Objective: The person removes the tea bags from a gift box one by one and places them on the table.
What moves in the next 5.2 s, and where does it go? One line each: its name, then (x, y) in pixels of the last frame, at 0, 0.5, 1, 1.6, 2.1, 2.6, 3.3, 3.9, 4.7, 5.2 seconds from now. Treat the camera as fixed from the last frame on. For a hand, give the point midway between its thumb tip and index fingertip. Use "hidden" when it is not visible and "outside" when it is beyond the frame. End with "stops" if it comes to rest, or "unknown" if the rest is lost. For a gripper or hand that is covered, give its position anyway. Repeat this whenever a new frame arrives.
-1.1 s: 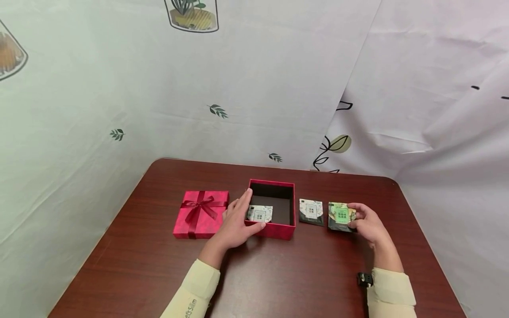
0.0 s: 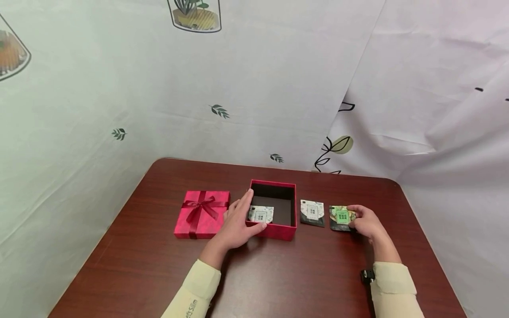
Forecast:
right hand: (348, 218) (349, 219) (351, 218) (353, 218) (354, 215) (348, 208) (333, 200) (325, 198) (309, 196) (294, 199)

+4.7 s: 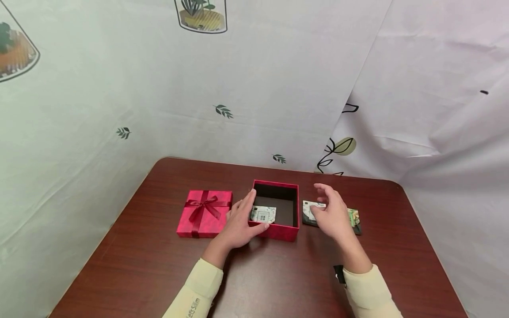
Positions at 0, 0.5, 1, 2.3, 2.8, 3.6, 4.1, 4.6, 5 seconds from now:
right hand: (312, 197) (297, 200) (285, 203) (267, 208) (265, 211) (262, 213) (261, 213) (258, 212) (257, 214)

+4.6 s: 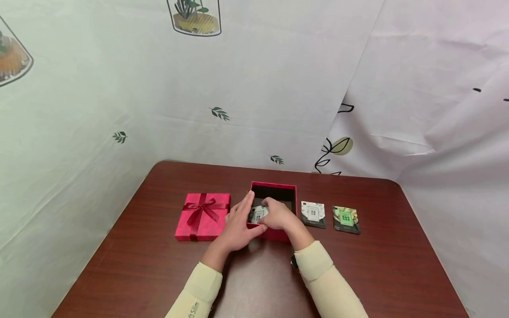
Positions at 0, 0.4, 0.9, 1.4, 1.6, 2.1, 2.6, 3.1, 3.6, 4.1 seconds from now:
white tea bag: (258, 215) (259, 215) (262, 213) (265, 211) (266, 210) (269, 210) (276, 207) (287, 205) (297, 207) (304, 208)
right hand: (256, 214) (255, 216) (259, 212) (264, 209) (265, 208) (268, 206) (276, 203) (288, 202) (297, 203) (305, 205)

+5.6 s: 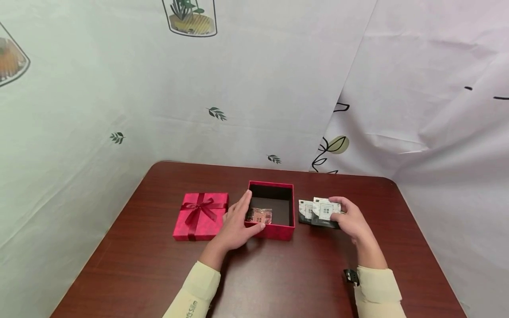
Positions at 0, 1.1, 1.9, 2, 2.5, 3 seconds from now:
white tea bag: (326, 213) (347, 216) (359, 218) (362, 218) (368, 220) (373, 221)
right hand: (329, 209) (352, 214) (367, 216) (368, 216) (377, 218) (381, 221)

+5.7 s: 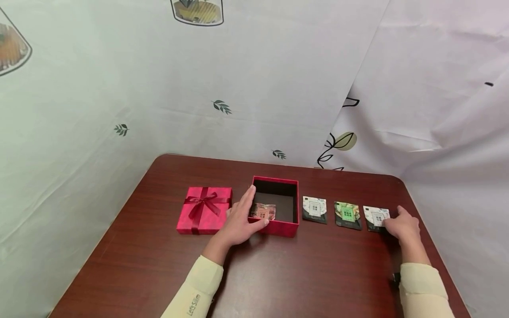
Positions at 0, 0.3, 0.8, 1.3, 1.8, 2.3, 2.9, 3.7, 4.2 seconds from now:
right hand: (396, 215) (394, 212) (385, 206) (371, 198) (353, 191) (334, 187) (312, 190) (286, 196) (277, 199)

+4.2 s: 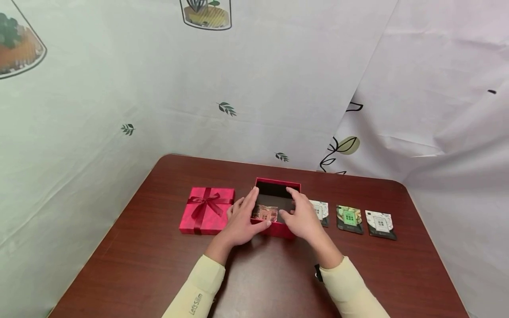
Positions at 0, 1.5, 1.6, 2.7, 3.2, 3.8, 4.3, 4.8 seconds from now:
reddish-orange tea bag: (265, 215) (265, 215) (265, 215) (263, 212) (264, 210) (268, 203) (276, 201) (285, 205)
right hand: (280, 201) (268, 208) (268, 209) (263, 212) (262, 212) (264, 202) (276, 198) (288, 203)

